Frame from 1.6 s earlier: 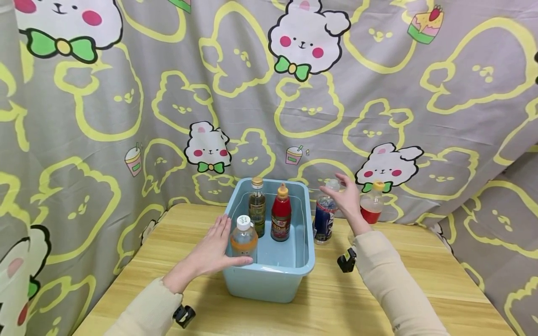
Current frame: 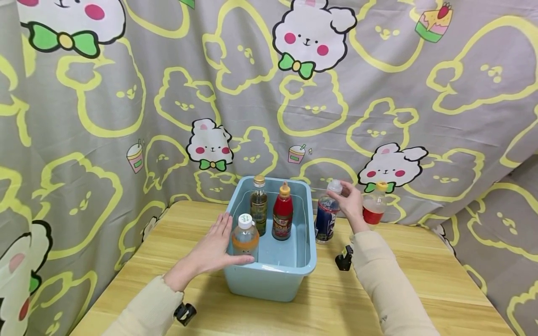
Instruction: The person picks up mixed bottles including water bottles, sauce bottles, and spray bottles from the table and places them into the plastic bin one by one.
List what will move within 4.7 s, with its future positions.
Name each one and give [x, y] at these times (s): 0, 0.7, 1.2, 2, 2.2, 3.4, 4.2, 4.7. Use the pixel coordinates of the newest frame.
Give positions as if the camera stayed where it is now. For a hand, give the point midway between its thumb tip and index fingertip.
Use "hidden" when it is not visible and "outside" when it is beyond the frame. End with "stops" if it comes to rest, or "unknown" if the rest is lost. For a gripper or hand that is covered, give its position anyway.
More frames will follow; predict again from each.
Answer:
clear bottle with blue label: [326, 213] [331, 215] [333, 213] [337, 204] [338, 198] [305, 190] [289, 207] [286, 216]
right hand: [336, 187] [343, 186] [345, 184] [353, 172] [355, 164] [319, 154] [297, 175] [292, 187]

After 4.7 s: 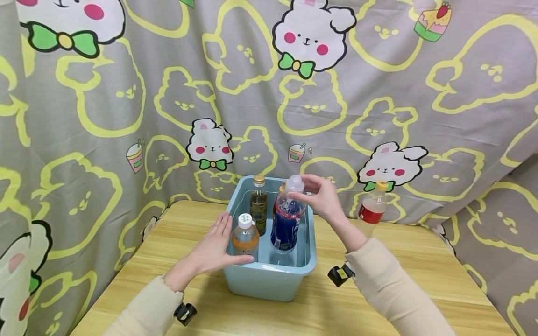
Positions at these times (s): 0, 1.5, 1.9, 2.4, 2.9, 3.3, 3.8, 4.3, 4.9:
clear bottle with blue label: [288, 216] [282, 230] stops
right hand: [293, 186] [284, 203] [284, 202] [286, 201] [294, 201] [306, 203] [325, 205] [349, 207] [372, 203]

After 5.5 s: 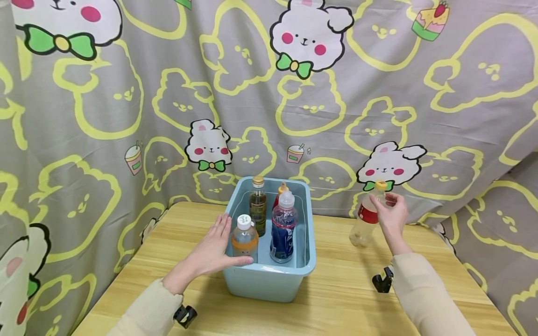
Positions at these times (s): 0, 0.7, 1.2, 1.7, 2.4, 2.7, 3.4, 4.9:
empty cola bottle with red label and yellow cap: [367, 215] [367, 215] [367, 215] [368, 214] [365, 215] [365, 217] [357, 226] [344, 207]
right hand: [382, 195] [381, 189] [382, 187] [383, 187] [381, 188] [378, 190] [369, 197] [366, 171]

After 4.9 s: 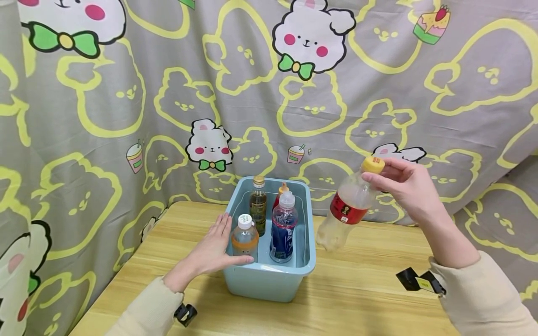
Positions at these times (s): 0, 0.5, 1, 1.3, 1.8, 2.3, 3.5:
empty cola bottle with red label and yellow cap: [348, 206] [335, 198] [311, 209] [301, 219] [293, 229] [290, 239] [284, 244]
right hand: [367, 172] [355, 165] [328, 176] [315, 184] [302, 200] [294, 213] [285, 222]

